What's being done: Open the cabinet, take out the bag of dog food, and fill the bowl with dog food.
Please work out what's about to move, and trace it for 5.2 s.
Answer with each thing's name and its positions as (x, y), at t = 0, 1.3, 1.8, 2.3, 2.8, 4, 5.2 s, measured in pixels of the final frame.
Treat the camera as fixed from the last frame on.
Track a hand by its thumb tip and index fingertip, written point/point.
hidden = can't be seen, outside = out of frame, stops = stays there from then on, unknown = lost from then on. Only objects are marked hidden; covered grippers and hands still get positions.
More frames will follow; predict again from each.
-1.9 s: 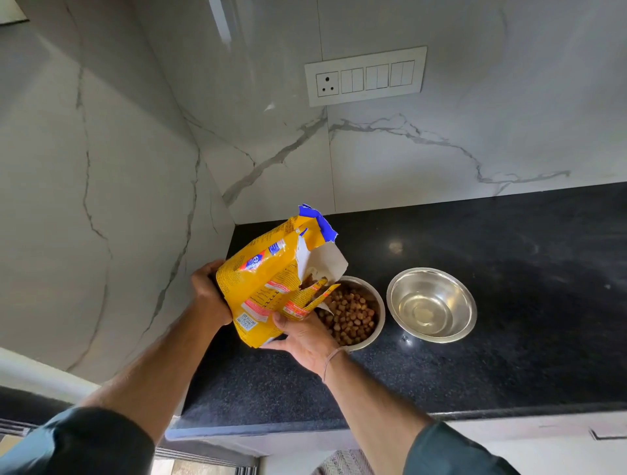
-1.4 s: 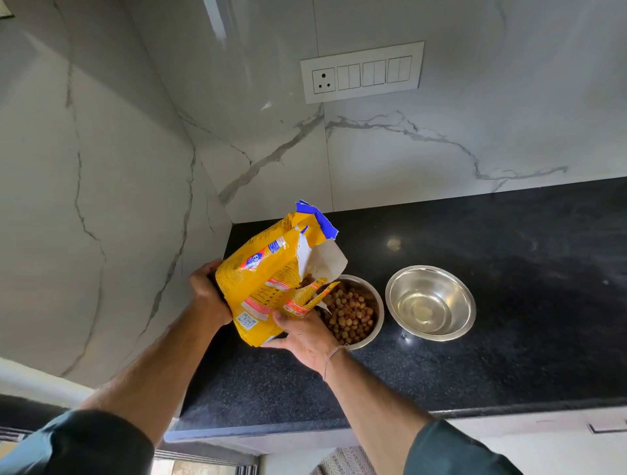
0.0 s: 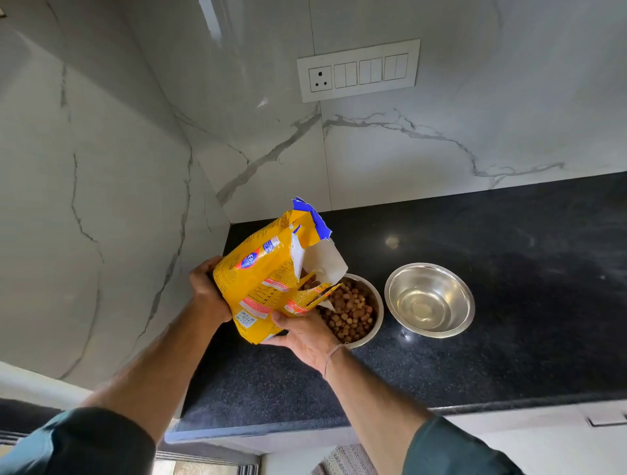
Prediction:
yellow dog food bag: (275, 270) (280, 270) (280, 269) (278, 269) (282, 267) (287, 264) (290, 264)
left hand: (218, 260)/(238, 261) (222, 255)/(241, 260) (222, 257)/(239, 262) (221, 254)/(241, 258) (224, 255)/(242, 261) (228, 250)/(247, 256) (230, 249)/(246, 252)
right hand: (267, 315)/(267, 289) (271, 309)/(271, 286) (271, 310)/(271, 284) (271, 309)/(270, 282) (276, 308)/(273, 284) (278, 305)/(278, 281) (278, 303)/(279, 280)

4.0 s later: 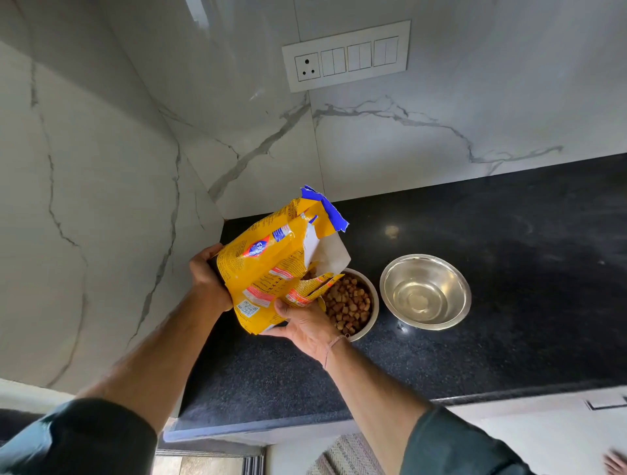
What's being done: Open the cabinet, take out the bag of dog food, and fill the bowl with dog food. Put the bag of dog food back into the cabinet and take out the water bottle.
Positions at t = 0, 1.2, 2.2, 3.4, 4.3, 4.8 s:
yellow dog food bag: (279, 261) (282, 260) (282, 261) (250, 263) outside hidden
left hand: (219, 248)/(238, 253) (221, 247)/(238, 250) (222, 249)/(242, 250) (198, 279)/(218, 265) (127, 35)/(158, 30) outside
right hand: (270, 303)/(271, 278) (270, 301)/(271, 277) (271, 302)/(273, 279) (262, 303)/(268, 277) outside outside

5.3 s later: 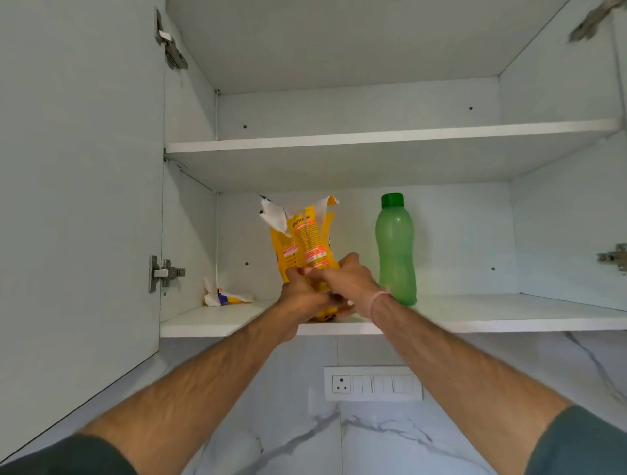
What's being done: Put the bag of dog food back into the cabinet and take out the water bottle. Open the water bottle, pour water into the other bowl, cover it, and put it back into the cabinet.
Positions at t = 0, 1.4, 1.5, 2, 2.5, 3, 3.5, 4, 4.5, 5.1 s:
yellow dog food bag: (307, 257) (324, 260) (324, 260) (325, 258) (326, 258) (327, 299) stops
green water bottle: (396, 251) (396, 251) (396, 251) (396, 251) (400, 253) (405, 250) (462, 419) outside outside outside
green bottle cap: (393, 200) (393, 200) (393, 200) (393, 200) (385, 198) (384, 177) (395, 256) (418, 401) outside outside
left hand: (348, 299)/(306, 269) (322, 293)/(300, 265) (322, 293)/(301, 266) (320, 293)/(289, 270) (322, 305)/(289, 278) (350, 283)/(334, 282) (411, 283)/(359, 256) (450, 426)/(412, 392) outside outside
right hand: (305, 268)/(335, 269) (340, 293)/(355, 268) (339, 294)/(355, 268) (376, 264)/(387, 249) (372, 266)/(400, 263) (365, 269)/(394, 262) (385, 402)/(419, 365) outside/(429, 446) outside outside

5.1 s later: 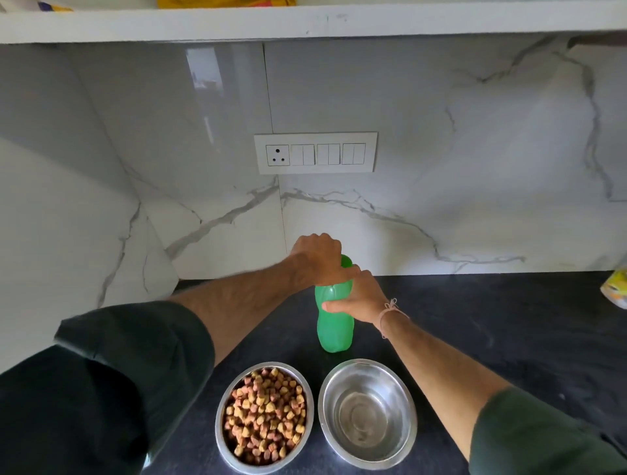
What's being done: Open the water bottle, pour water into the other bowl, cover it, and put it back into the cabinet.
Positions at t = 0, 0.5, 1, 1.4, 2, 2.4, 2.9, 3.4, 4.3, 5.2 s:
left hand: (362, 263)/(325, 268) (350, 280)/(346, 254) (346, 277)/(344, 260) (346, 279)/(334, 250) (341, 279)/(346, 256) (350, 277)/(340, 252) (334, 276)/(349, 254) (347, 278)/(345, 249) (336, 273)/(354, 259) (351, 275)/(349, 254)

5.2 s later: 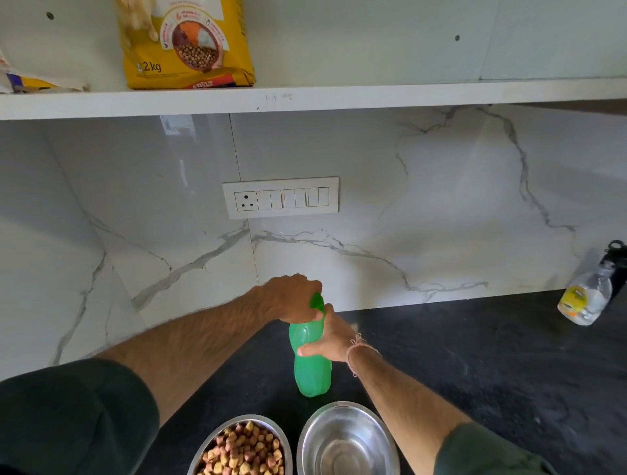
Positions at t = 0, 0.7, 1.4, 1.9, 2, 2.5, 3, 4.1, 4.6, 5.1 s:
green water bottle: (311, 353) (310, 350) (310, 348) (310, 347) (310, 347) (306, 335) (326, 381) outside outside outside
green bottle cap: (316, 302) (303, 278) (271, 345) (276, 370) (272, 376) stops
left hand: (322, 314)/(320, 293) (313, 267)/(301, 275) (278, 338)/(271, 352) (286, 386)/(271, 362) (291, 381)/(276, 346) (318, 347)/(290, 310) (342, 360)/(296, 330) outside outside outside
right hand: (296, 353)/(311, 315) (295, 355)/(312, 317) (298, 354)/(315, 318) (298, 354)/(314, 318) (298, 355)/(314, 318) (289, 336)/(308, 307) (296, 371)/(326, 314) outside outside outside

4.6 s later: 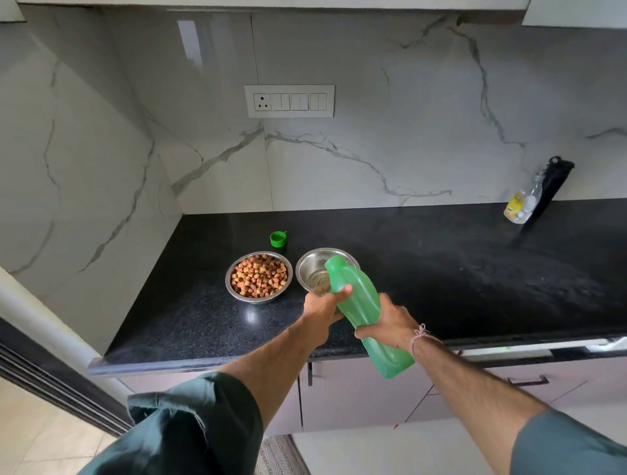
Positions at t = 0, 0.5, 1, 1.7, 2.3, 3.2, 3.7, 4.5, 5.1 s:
green water bottle: (365, 314) (363, 311) (362, 307) (361, 307) (363, 307) (380, 291) (388, 282) (391, 271) (395, 267)
left hand: (353, 290)/(344, 287) (346, 284)/(341, 284) (342, 277)/(336, 281) (339, 274)/(333, 281) (340, 278)/(334, 283) (359, 274)/(354, 280) (368, 273)/(364, 277) (374, 267)/(369, 272) (372, 266)/(368, 270)
right hand: (355, 334)/(371, 307) (349, 327)/(367, 303) (343, 319)/(365, 299) (341, 316)/(364, 296) (343, 317)/(365, 296) (376, 314)/(383, 285) (394, 310)/(391, 275) (402, 297)/(395, 258) (405, 294)/(396, 253)

